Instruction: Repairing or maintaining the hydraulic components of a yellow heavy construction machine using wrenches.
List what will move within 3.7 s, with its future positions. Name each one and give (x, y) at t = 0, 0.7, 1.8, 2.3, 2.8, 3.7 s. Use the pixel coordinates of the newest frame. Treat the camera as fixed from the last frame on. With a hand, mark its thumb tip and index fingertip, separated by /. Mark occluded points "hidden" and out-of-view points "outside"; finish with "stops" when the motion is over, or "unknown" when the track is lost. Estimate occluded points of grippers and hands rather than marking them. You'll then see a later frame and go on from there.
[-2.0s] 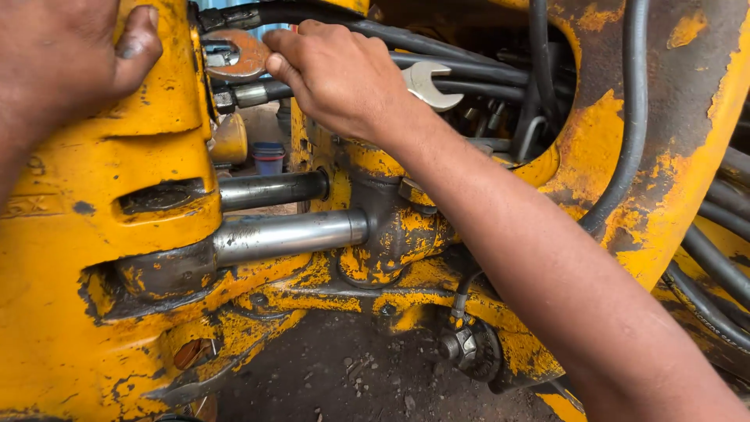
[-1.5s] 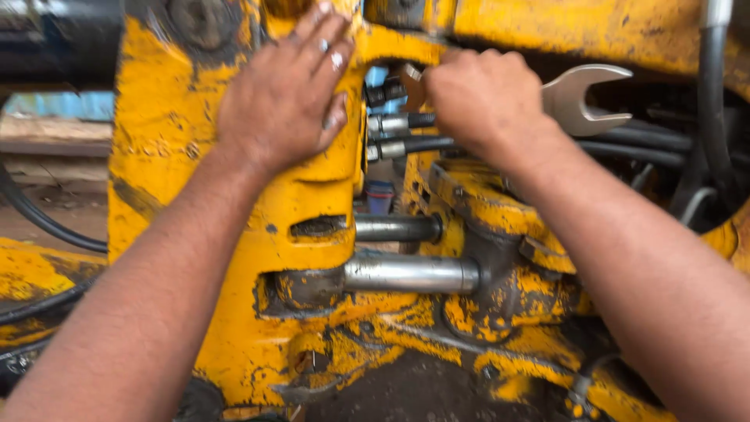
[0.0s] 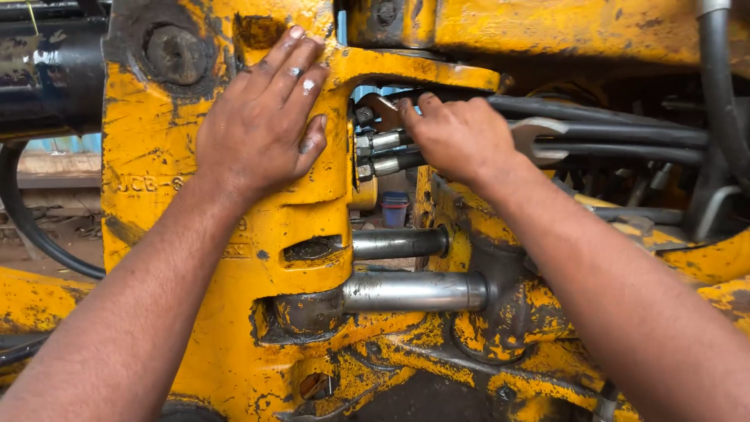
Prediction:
large double open-ended wrench: (459, 127) (555, 114) (589, 112) (604, 112) (588, 111) hidden
left hand: (316, 118)/(318, 68) (374, 117)/(367, 107) (384, 109)/(384, 104) (403, 110)/(403, 105) (407, 110)/(404, 111) (406, 171)/(396, 162)
right hand: (433, 124)/(408, 95) (524, 114)/(520, 92) unknown

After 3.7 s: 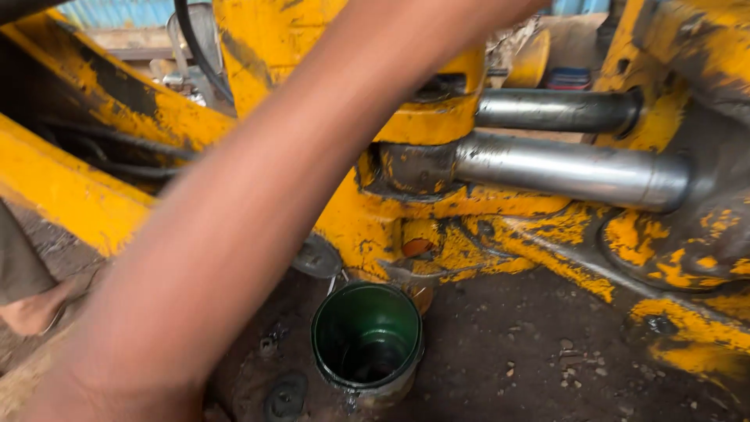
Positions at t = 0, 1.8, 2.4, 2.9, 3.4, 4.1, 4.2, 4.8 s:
large double open-ended wrench: hidden hidden hidden outside outside outside outside (732, 26)
black hydraulic hose with metal end: hidden (238, 259) (111, 291) outside stops
left hand: (498, 11)/outside (347, 317)/(344, 313) (162, 345)/(163, 334) (285, 195)/(257, 166) outside outside outside outside

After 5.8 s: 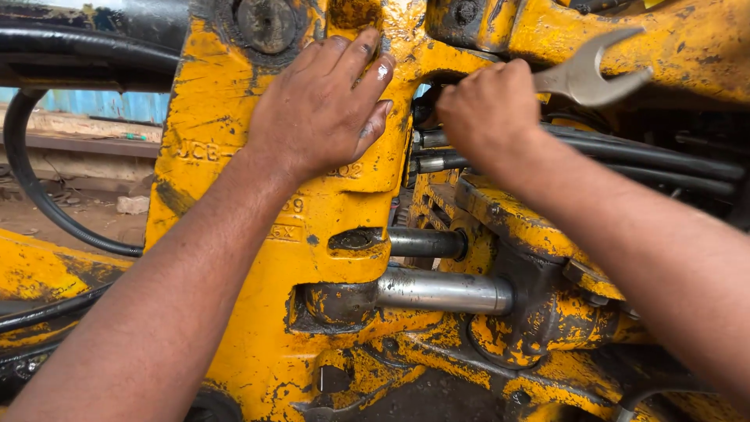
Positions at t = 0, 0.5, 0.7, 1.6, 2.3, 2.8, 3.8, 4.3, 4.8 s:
large double open-ended wrench: (527, 84) (499, 163) (489, 164) (486, 160) (496, 133) (518, 150) (533, 103) (623, 120) (597, 126)
left hand: (384, 110)/(386, 58) (391, 103)/(379, 53) (382, 97)/(382, 41) (377, 101)/(369, 47) (416, 81)/(412, 17) (410, 72)/(404, 10) (415, 71)/(421, 14) (416, 83)/(432, 57) (404, 109)/(401, 97)
right hand: (458, 108)/(469, 106) (460, 140)/(469, 113) (453, 139)/(470, 117) (462, 136)/(464, 101) (444, 122)/(448, 122) (473, 124)/(462, 104) (471, 110)/(473, 112) (565, 120)/(550, 104) (536, 115)/(550, 104)

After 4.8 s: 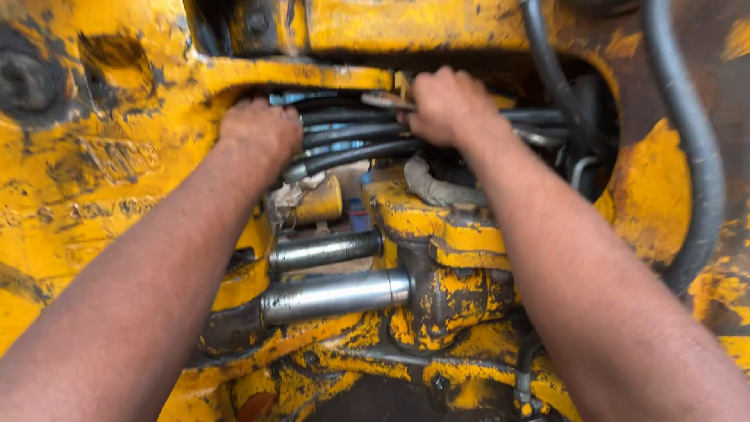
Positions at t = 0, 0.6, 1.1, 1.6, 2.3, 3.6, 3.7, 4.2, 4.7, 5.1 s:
large double open-ended wrench: (463, 120) (479, 113) (471, 106) (479, 111) (485, 117) (490, 119) (488, 124) (441, 150) (443, 198) (357, 124)
left hand: (283, 140)/(283, 128) (286, 133)/(288, 117) (282, 116)/(286, 97) (278, 123)/(285, 96) (282, 121)/(301, 91) (277, 138)/(287, 111) (275, 140)/(285, 116) (278, 145)/(284, 131) (318, 201)/(322, 182) (230, 117)/(214, 85)
right hand: (403, 121)/(418, 107) (411, 120)/(425, 107) (425, 102)/(434, 88) (426, 112)/(437, 99) (427, 114)/(439, 102) (433, 123)/(445, 103) (431, 125)/(443, 106) (388, 130)/(393, 128) (362, 198)/(361, 185) (323, 136)/(317, 128)

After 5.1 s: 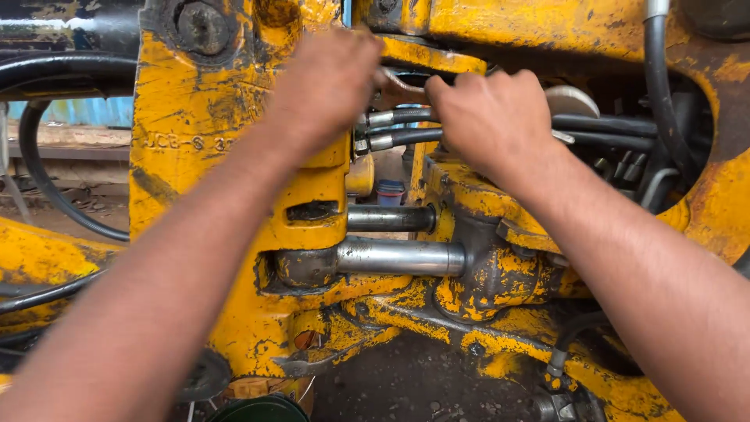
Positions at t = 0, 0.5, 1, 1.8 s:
large double open-ended wrench: (483, 103) (468, 73) (472, 82) (435, 145)
left hand: (382, 84)/(374, 56) (326, 92)/(318, 33) (325, 89)/(315, 32) (327, 88)/(322, 36)
right hand: (454, 109)/(447, 101) (415, 101)/(438, 83) (439, 83)/(443, 82) (414, 137)/(418, 125)

